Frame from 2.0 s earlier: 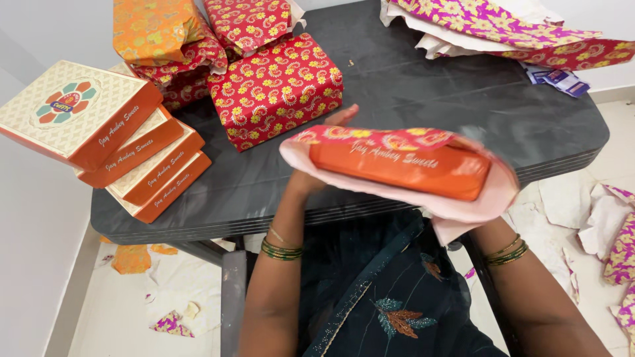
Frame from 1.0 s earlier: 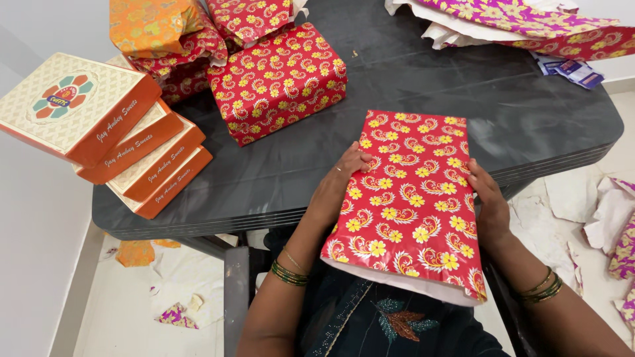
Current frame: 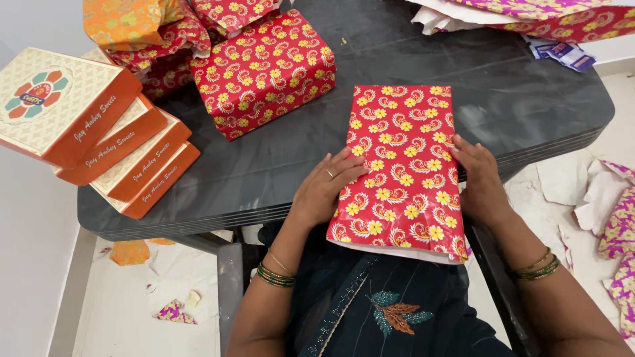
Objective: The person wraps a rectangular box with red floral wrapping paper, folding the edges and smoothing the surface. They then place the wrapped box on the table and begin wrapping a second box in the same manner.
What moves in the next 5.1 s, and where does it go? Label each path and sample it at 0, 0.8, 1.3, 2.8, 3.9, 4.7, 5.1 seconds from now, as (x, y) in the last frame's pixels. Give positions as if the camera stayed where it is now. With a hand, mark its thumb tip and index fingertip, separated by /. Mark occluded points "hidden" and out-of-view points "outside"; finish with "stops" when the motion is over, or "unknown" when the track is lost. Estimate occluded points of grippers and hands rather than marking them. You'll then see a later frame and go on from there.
sweet box in red floral wrapping paper: (401, 169) (400, 168) (402, 142) stops
left hand: (355, 193)/(364, 169) (352, 187)/(362, 166) (356, 200)/(367, 171) (355, 215)/(351, 218) (365, 198)/(350, 198) (363, 196)/(359, 170) (364, 197)/(359, 173)
right hand: (435, 188)/(456, 153) (429, 208)/(444, 195) (432, 189)/(447, 170) (429, 200)/(447, 169) (428, 198)/(446, 170) (426, 197)/(447, 168) (434, 199)/(465, 187)

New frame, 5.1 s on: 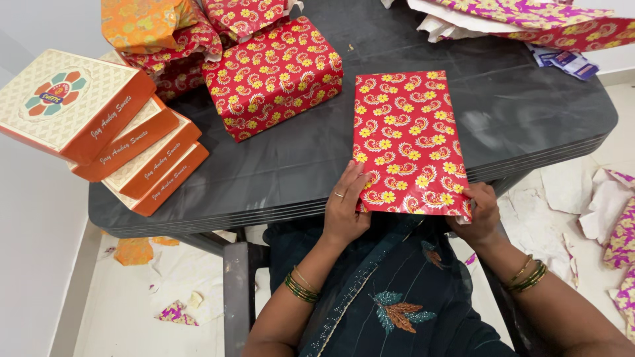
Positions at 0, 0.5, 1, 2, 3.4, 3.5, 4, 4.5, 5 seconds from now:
left hand: (371, 198)/(367, 174) (370, 197)/(365, 173) (370, 199)/(367, 176) (370, 208)/(366, 177) (378, 202)/(371, 175) (381, 202)/(377, 175) (385, 201)/(380, 173) (377, 199)/(382, 172) (373, 198)/(382, 174)
right hand: (440, 202)/(471, 191) (440, 200)/(474, 187) (445, 194)/(471, 176) (440, 184)/(448, 169) (458, 172)/(475, 165) (464, 169)/(480, 169) (462, 172)/(476, 180) (459, 182)/(468, 172) (460, 170)/(481, 160)

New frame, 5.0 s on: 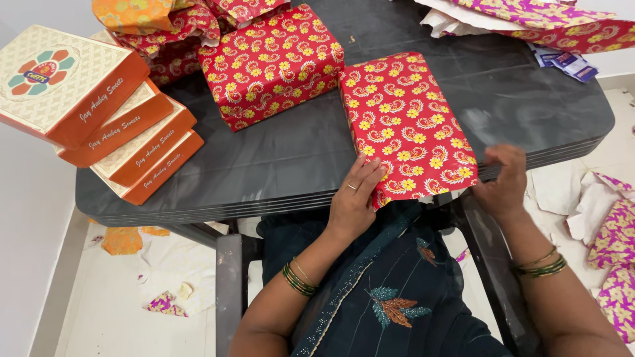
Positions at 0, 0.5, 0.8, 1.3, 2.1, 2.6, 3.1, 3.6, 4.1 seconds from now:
left hand: (372, 193)/(382, 169) (363, 201)/(380, 173) (382, 194)/(381, 172) (383, 187)/(403, 175) (379, 192)/(416, 191) (383, 195)/(398, 200) stops
right hand: (459, 167)/(481, 157) (461, 169)/(457, 149) (461, 170)/(458, 149) (463, 171)/(467, 165) (454, 179)/(451, 175) (457, 178)/(460, 184) (463, 182)/(457, 181) (458, 183)/(454, 179) (449, 174)/(467, 182)

